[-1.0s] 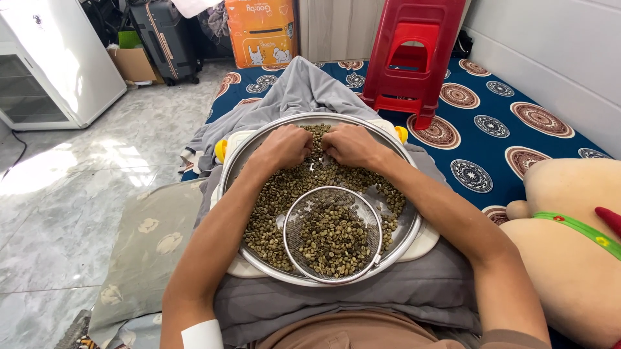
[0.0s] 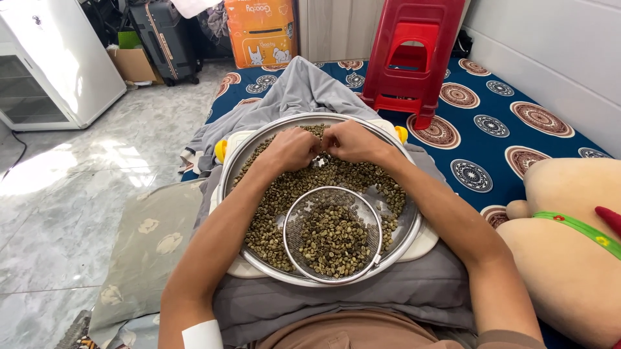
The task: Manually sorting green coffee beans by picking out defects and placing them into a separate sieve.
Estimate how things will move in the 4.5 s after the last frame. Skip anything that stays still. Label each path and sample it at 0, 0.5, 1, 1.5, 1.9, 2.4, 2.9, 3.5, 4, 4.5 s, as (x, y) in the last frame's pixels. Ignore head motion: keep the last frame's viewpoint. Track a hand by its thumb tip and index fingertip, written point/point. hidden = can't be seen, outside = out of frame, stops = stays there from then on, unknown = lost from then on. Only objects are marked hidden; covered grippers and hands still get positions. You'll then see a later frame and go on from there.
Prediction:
left hand: (310, 154)/(313, 157) (314, 156)/(314, 158) (330, 182)/(329, 180) (320, 164)/(319, 163) (319, 168)/(319, 157) (308, 153)/(305, 152) (316, 148)/(312, 148) (309, 155)/(308, 158) (313, 156)/(314, 159) (317, 159)/(318, 160)
right hand: (330, 149)/(328, 149) (329, 162)/(329, 163) (351, 181)/(337, 174) (329, 165)/(329, 163) (332, 147)/(335, 147) (325, 155)/(324, 154) (328, 156)/(329, 154) (330, 158)/(327, 158) (327, 158)/(325, 159) (331, 158)/(330, 156)

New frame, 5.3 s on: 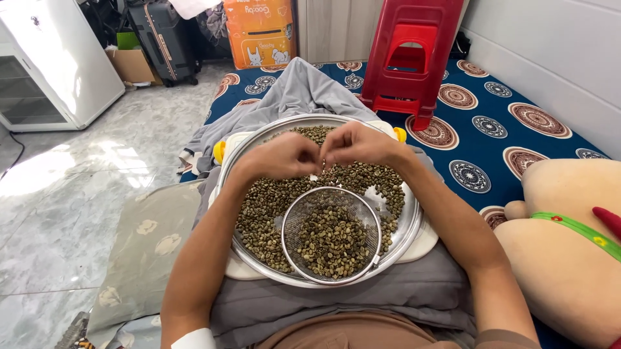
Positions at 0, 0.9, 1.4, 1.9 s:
left hand: (315, 170)/(318, 174) (191, 176)/(196, 166) unknown

